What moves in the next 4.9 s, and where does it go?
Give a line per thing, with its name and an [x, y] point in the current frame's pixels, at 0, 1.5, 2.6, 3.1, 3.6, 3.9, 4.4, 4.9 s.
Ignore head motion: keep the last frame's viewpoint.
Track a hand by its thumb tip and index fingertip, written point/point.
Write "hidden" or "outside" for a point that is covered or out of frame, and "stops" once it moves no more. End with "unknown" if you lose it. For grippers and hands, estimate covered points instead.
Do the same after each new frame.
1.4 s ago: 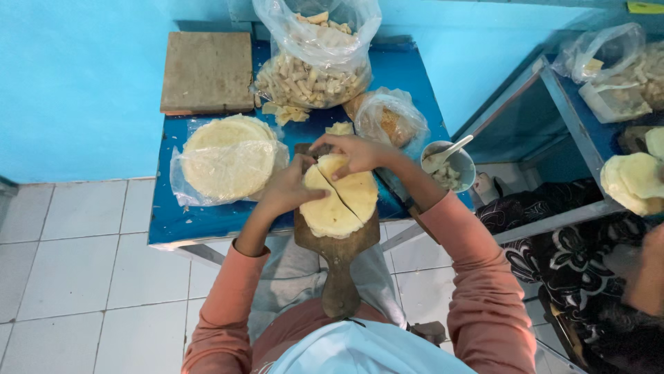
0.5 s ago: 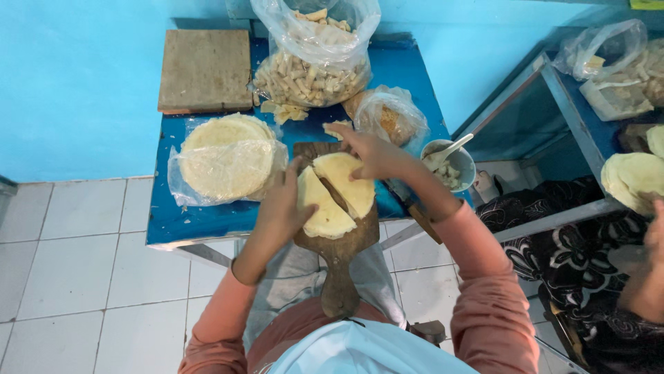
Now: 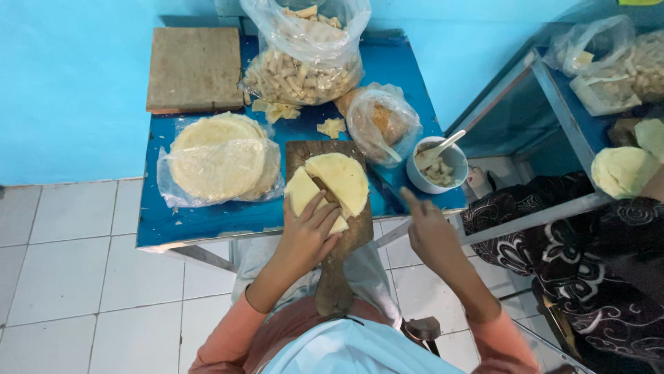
knife with wooden handle: [399, 201] [376, 214] [336, 197] [330, 190] [406, 204] [393, 189] [396, 196] [396, 196]
cut stack of pastry wrappers: [309, 199] [311, 203] [318, 210] stops
left hand: [338, 236]/[338, 211] [323, 227]/[317, 195] [326, 216]/[311, 185] [324, 215]/[309, 182] [317, 195]/[290, 167] [318, 189]/[295, 178] [320, 192]/[297, 173] [315, 189]/[301, 174]
right hand: [414, 224]/[407, 188] [404, 255]/[388, 216] [361, 239]/[344, 200] [351, 230]/[337, 191] [410, 228]/[414, 187] [393, 208]/[402, 174] [322, 171]/[307, 140] [335, 183]/[318, 158]

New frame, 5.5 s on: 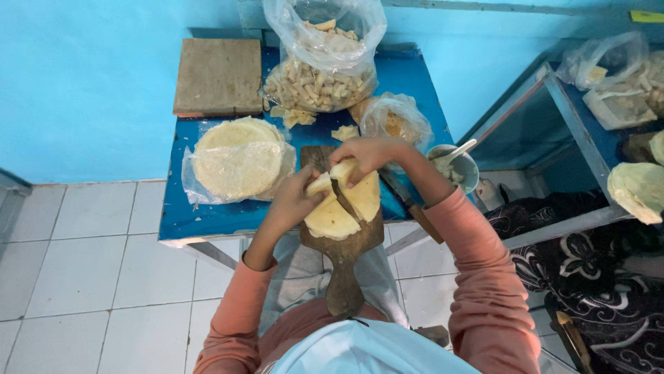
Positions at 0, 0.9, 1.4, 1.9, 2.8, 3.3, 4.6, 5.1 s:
knife with wooden handle: [409, 204] [409, 204] [409, 204] [409, 204] hidden hidden [366, 185] [360, 184]
cut stack of pastry wrappers: [328, 212] [346, 196] [339, 194] [339, 194] [344, 199] [344, 199] [347, 173] [348, 172]
half-round stack of pastry wrappers: [360, 189] [434, 173] [363, 215] [351, 239] [344, 241] stops
left hand: [325, 194]/[317, 180] [323, 188]/[317, 171] [346, 230]/[345, 210] [325, 255]/[325, 242] [328, 194]/[321, 172] [332, 201]/[328, 186] [332, 191]/[332, 173] [334, 190]/[335, 171]
right hand: [352, 189]/[336, 175] [431, 162]/[437, 141] [374, 220]/[379, 200] [382, 247]/[387, 248] [359, 195]/[352, 165] [358, 204]/[340, 165] [385, 222]/[380, 187] [379, 223]/[374, 188]

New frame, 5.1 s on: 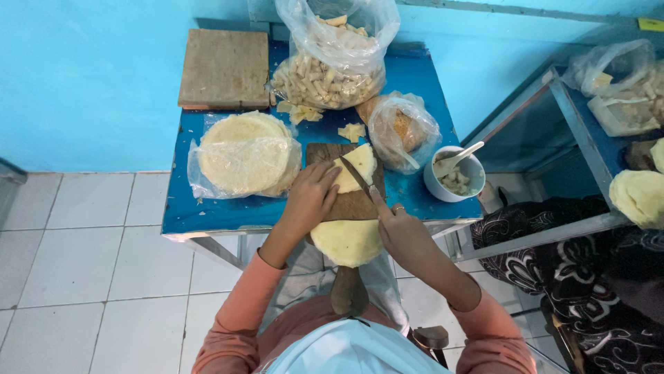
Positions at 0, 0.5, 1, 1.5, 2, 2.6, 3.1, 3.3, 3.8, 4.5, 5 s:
left hand: [337, 188]/[339, 169] [337, 188]/[339, 169] [337, 188]/[339, 169] [336, 190]/[341, 172] [331, 194]/[342, 176] [333, 196]/[345, 180] [334, 193]/[345, 179] [335, 192]/[346, 177] [339, 193]/[343, 180] [348, 192]/[359, 169] [347, 192]/[359, 169]
right hand: [381, 222]/[377, 187] [381, 223]/[377, 188] [384, 224]/[378, 189] [378, 218]/[368, 182] [378, 223]/[369, 187] [382, 231]/[382, 217] [382, 229]/[374, 192] [382, 231]/[376, 195] [380, 232]/[374, 194] [385, 237]/[376, 197] [386, 241]/[378, 203]

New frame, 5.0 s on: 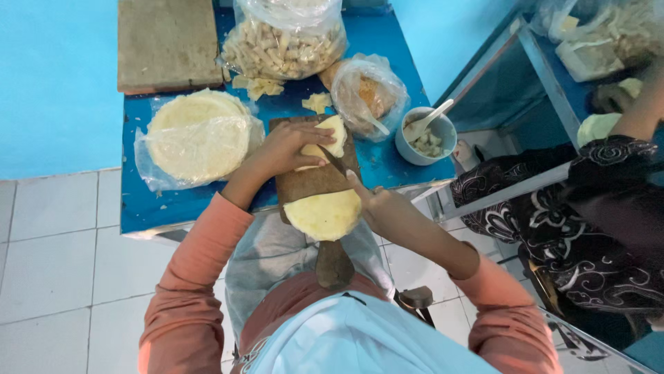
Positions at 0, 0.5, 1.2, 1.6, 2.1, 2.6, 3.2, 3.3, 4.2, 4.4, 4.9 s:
knife with wooden handle: [340, 167] [349, 178] [397, 187] [387, 167] [360, 167] [347, 174] [337, 169] [338, 170] [341, 173] [335, 169] [340, 168]
cut stack of pastry wrappers: [322, 142] [322, 143] [322, 144] [320, 146] [305, 162] [309, 165] [301, 166] [300, 166] [298, 167] [298, 167] [304, 166]
left hand: [323, 166]/[332, 141] [324, 166]/[332, 142] [322, 168]/[335, 132] [315, 154]/[300, 134] [310, 160]/[302, 143] [310, 159]/[312, 129] [300, 163]/[318, 140] [300, 163]/[316, 139] [318, 170]/[335, 140] stops
right hand: [367, 211]/[355, 174] [380, 226]/[365, 185] [416, 218]/[404, 182] [390, 192]/[398, 170] [381, 202]/[377, 170] [380, 211]/[366, 179] [365, 205]/[350, 172] [367, 209]/[351, 174] [374, 212]/[360, 180] [369, 211]/[354, 177] [369, 210]/[356, 176]

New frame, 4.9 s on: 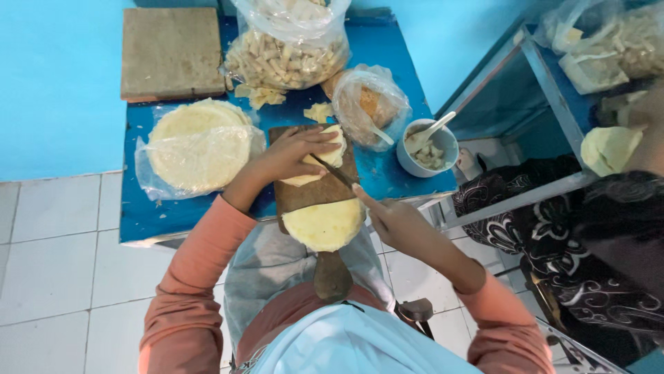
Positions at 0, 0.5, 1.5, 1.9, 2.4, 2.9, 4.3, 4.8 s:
knife with wooden handle: [341, 177] [370, 193] [340, 182] [345, 186] [350, 193] [379, 204] [392, 196] [392, 196]
cut stack of pastry wrappers: [305, 173] [309, 167] [301, 181] [301, 181] [282, 181] [324, 144] [327, 139] [323, 148]
left hand: [323, 176]/[340, 147] [308, 169]/[294, 145] [299, 180]/[324, 154] [298, 181]/[323, 153] [283, 182]/[305, 147] [320, 138]/[314, 111] [325, 135]/[317, 130] [322, 135]/[320, 127]
right hand: [370, 219]/[357, 185] [393, 231]/[382, 196] [372, 221]/[357, 188] [377, 226]/[361, 190] [383, 232]/[369, 196] [402, 237]/[389, 204] [409, 229]/[402, 196] [409, 227]/[402, 195]

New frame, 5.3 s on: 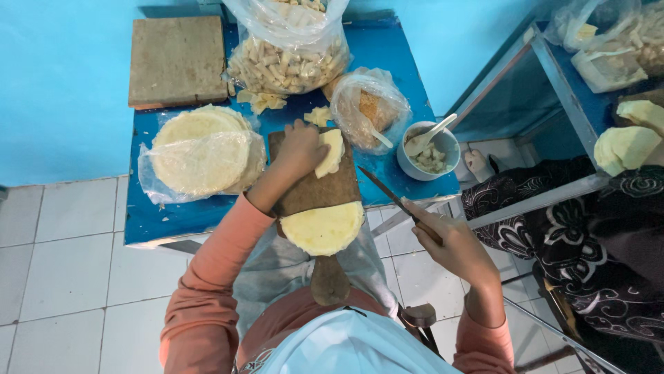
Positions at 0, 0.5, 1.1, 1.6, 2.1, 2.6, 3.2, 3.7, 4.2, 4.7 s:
knife with wooden handle: [396, 198] [396, 198] [396, 197] [394, 196] [395, 197] [393, 198] [394, 191] [393, 195] [378, 194] [352, 197]
cut stack of pastry wrappers: [330, 153] [330, 155] [329, 154] [328, 155] [329, 155] [289, 145] stops
half-round stack of pastry wrappers: [323, 228] [323, 228] [323, 228] [323, 228] [323, 228] [323, 228] [331, 227] [332, 229] [329, 185] [333, 184]
left hand: [329, 149]/[315, 138] [333, 153]/[320, 141] [331, 152]/[320, 136] [329, 153]/[317, 140] [330, 152]/[317, 140] [291, 144]/[306, 113] [326, 229]/[318, 207] [328, 235]/[325, 208] [325, 180]/[315, 163] [327, 200]/[320, 175]
right hand: [414, 231]/[406, 198] [413, 230]/[406, 196] [412, 229]/[405, 195] [411, 229]/[404, 196] [412, 229]/[404, 196] [411, 230]/[401, 197] [398, 209]/[406, 171] [396, 220]/[405, 176] [390, 225]/[391, 186] [373, 237]/[364, 200]

